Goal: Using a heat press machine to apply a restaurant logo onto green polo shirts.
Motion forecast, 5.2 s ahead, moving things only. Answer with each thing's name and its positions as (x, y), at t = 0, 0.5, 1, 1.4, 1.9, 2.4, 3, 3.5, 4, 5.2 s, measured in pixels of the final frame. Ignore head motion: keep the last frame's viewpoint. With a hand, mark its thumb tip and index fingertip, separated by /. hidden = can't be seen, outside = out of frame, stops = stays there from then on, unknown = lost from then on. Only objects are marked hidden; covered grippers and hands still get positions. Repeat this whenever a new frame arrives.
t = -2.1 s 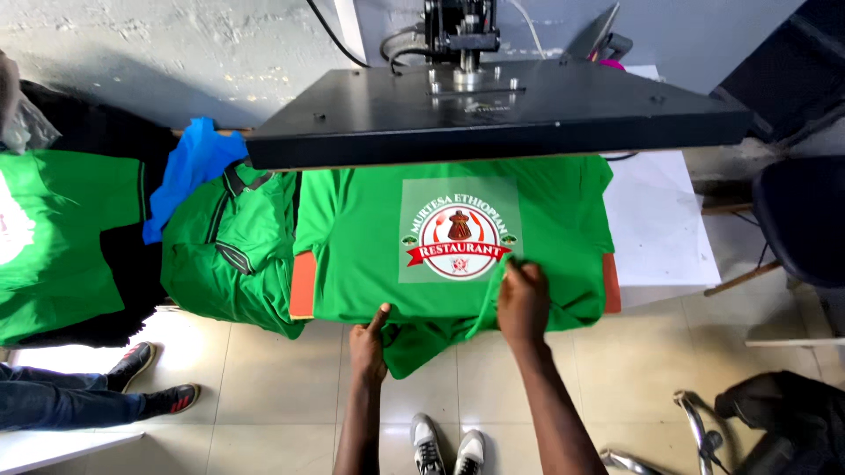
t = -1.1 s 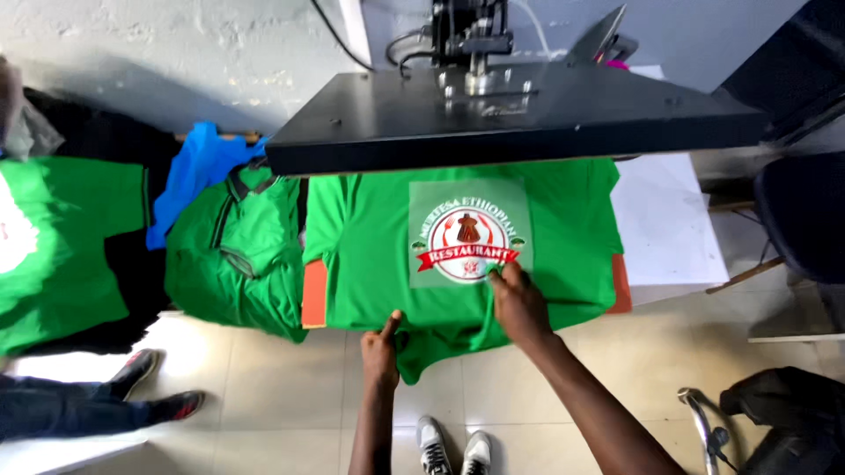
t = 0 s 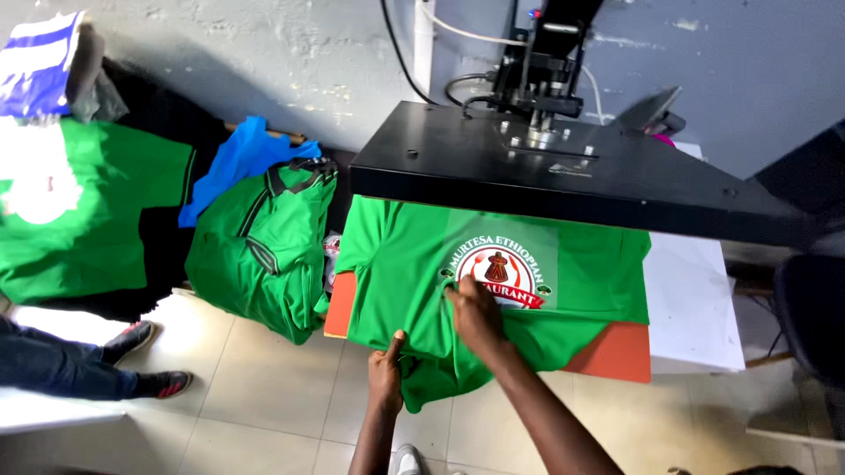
green polo shirt with restaurant logo: (486, 284) (487, 285) (484, 279) (483, 283) (490, 284) (485, 306) (476, 305) (477, 308) stops
orange sliding heat press platen: (491, 274) (488, 272) (490, 273) (490, 276) (491, 272) (491, 291) (481, 291) stops
left hand: (401, 333)/(385, 367) (402, 330)/(385, 363) (399, 333)/(380, 362) (439, 337)/(422, 362) (455, 333)/(431, 362) (457, 365)/(429, 394) (436, 361)/(402, 389) (440, 365)/(438, 379) (439, 370)/(408, 400) (441, 372)/(412, 403)
right hand: (450, 295)/(455, 299) (475, 302)/(465, 292) (447, 277)/(456, 286) (500, 302)/(489, 291) (532, 312)/(526, 294) (546, 322)/(543, 318) (520, 295)/(517, 283) (519, 315)/(516, 302) (505, 278)/(503, 282) (494, 278)/(488, 262)

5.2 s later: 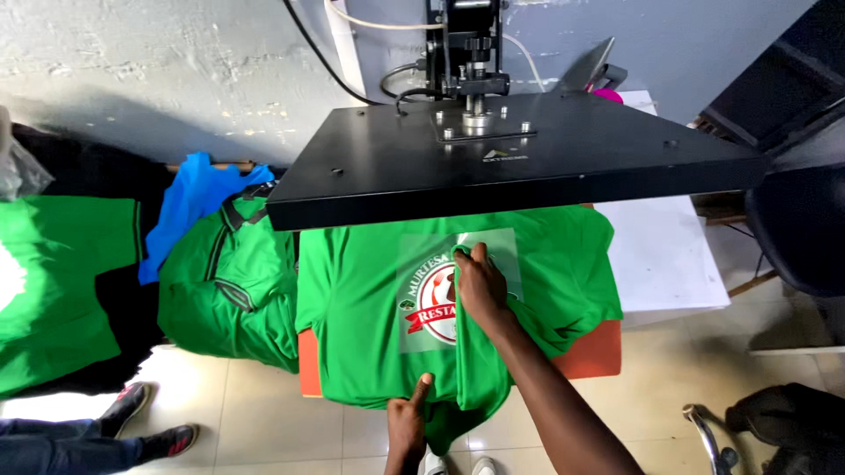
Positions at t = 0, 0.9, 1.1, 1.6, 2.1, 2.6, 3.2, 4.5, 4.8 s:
right hand: (466, 271)/(457, 255) (459, 285)/(448, 270) (452, 286)/(440, 270) (436, 269)/(440, 262) (426, 289)/(421, 276) (438, 278)/(427, 262) (422, 272)/(434, 261) (503, 296)/(500, 292) (498, 321)/(494, 302)

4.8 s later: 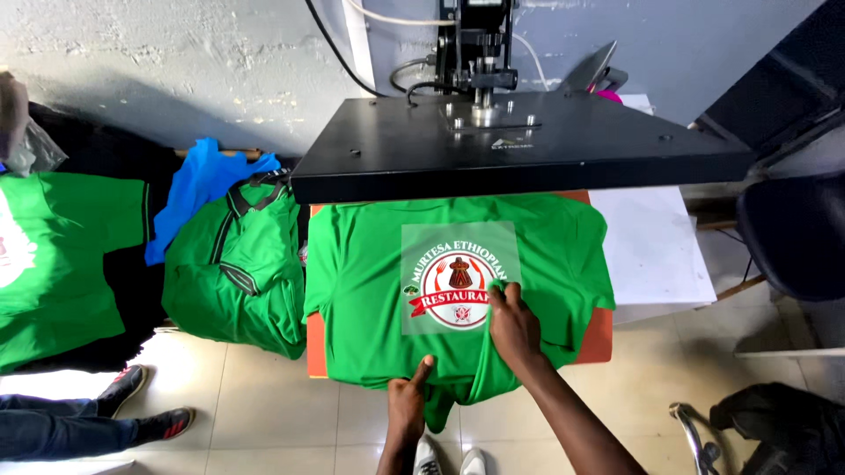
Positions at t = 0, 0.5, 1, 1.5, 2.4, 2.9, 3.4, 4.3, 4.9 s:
green polo shirt with restaurant logo: (457, 296) (456, 294) (456, 294) (456, 292) (455, 294) (455, 293) (456, 297) (454, 287) (460, 257)
orange sliding heat press platen: (457, 281) (460, 280) (459, 282) (458, 279) (456, 285) (458, 284) (459, 289) (445, 273) (450, 243)
left hand: (431, 359)/(408, 396) (432, 358)/(409, 394) (433, 357)/(407, 393) (431, 353)/(411, 391) (429, 358)/(405, 392) (429, 355)/(406, 392) (432, 360)/(411, 395) (406, 350)/(403, 342) (368, 304)/(361, 334)
right hand: (497, 308)/(493, 290) (482, 280)/(476, 260) (483, 304)/(464, 287) (456, 321)/(438, 305) (482, 267)/(476, 259) (473, 272)/(467, 264) (472, 273)/(469, 261) (591, 344)/(602, 345) (598, 290)/(610, 311)

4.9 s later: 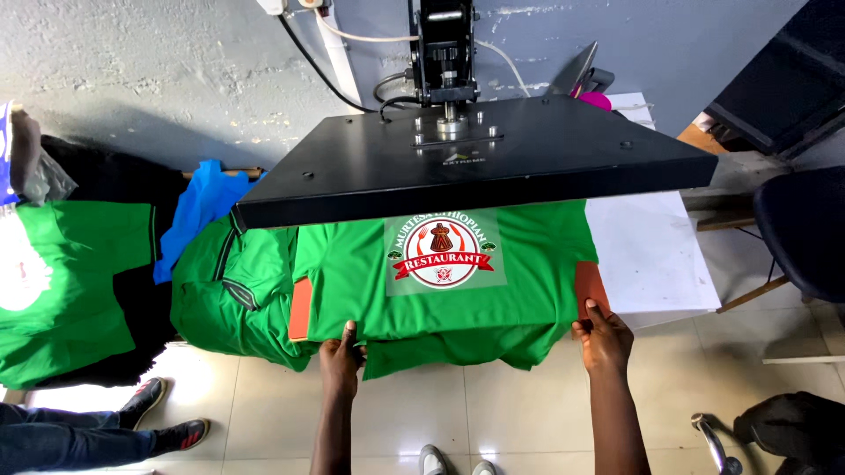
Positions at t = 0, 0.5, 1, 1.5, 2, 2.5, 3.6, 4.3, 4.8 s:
green polo shirt with restaurant logo: (442, 270) (447, 265) (468, 311) (467, 337) (463, 303) (377, 408) outside (63, 301) (52, 298)
left hand: (351, 321)/(344, 351) (372, 342)/(370, 351) (334, 435)/(320, 417) (337, 391)/(322, 405) (353, 273)/(342, 240) outside/(156, 473) outside (2, 328)/outside (203, 344)/(203, 333)
right hand: (587, 300)/(601, 322) (560, 323)/(572, 326) (600, 381)/(590, 368) (589, 393)/(586, 389) (552, 257)/(551, 238) (561, 366)/(550, 357) (106, 266)/(107, 262) (91, 260)/(85, 242) (247, 316)/(249, 310)

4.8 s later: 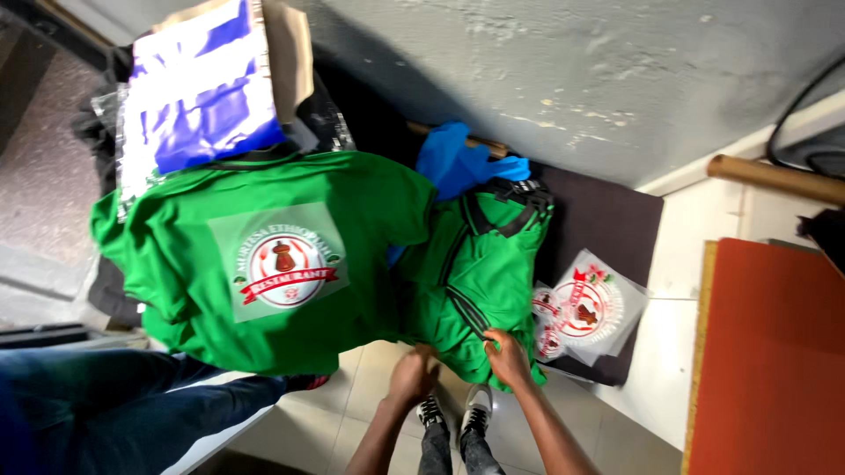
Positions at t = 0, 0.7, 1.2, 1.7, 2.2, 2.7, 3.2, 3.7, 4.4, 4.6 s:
plain green polo shirt with black collar: (475, 284) (481, 279) (484, 282) (493, 302) (491, 324) (536, 385) outside outside outside outside
left hand: (440, 368)/(439, 352) (475, 297)/(474, 292) (475, 285)/(473, 282) (476, 314)/(471, 297) (483, 315)/(471, 295) (549, 372)/(549, 363) outside/(629, 458) outside outside outside
right hand: (484, 342)/(482, 332) (502, 288)/(501, 270) (512, 276)/(533, 262) (525, 293)/(535, 285) (530, 319)/(540, 315) (597, 407)/(609, 371) outside outside outside outside

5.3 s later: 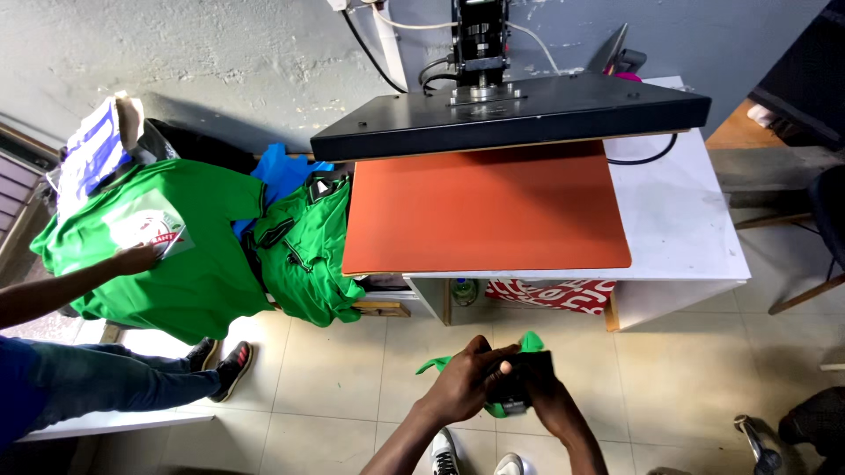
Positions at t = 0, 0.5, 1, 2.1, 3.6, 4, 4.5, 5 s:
plain green polo shirt with black collar: (508, 380) (491, 398) (501, 401) (504, 408) (488, 385) (482, 375) (504, 358) (492, 317)
left hand: (507, 365)/(516, 345) (491, 353)/(505, 339) (478, 367)/(491, 363) (482, 375)/(470, 388) (469, 356)/(488, 343) (439, 338)/(432, 348) (382, 312)/(401, 312) (394, 265)/(397, 287)
right hand: (515, 368)/(513, 371) (510, 375)/(517, 403) (523, 379)/(531, 397) (541, 371)/(537, 380) (515, 368)/(518, 365) (537, 381)/(553, 387) (624, 312)/(607, 305) (593, 257)/(598, 262)

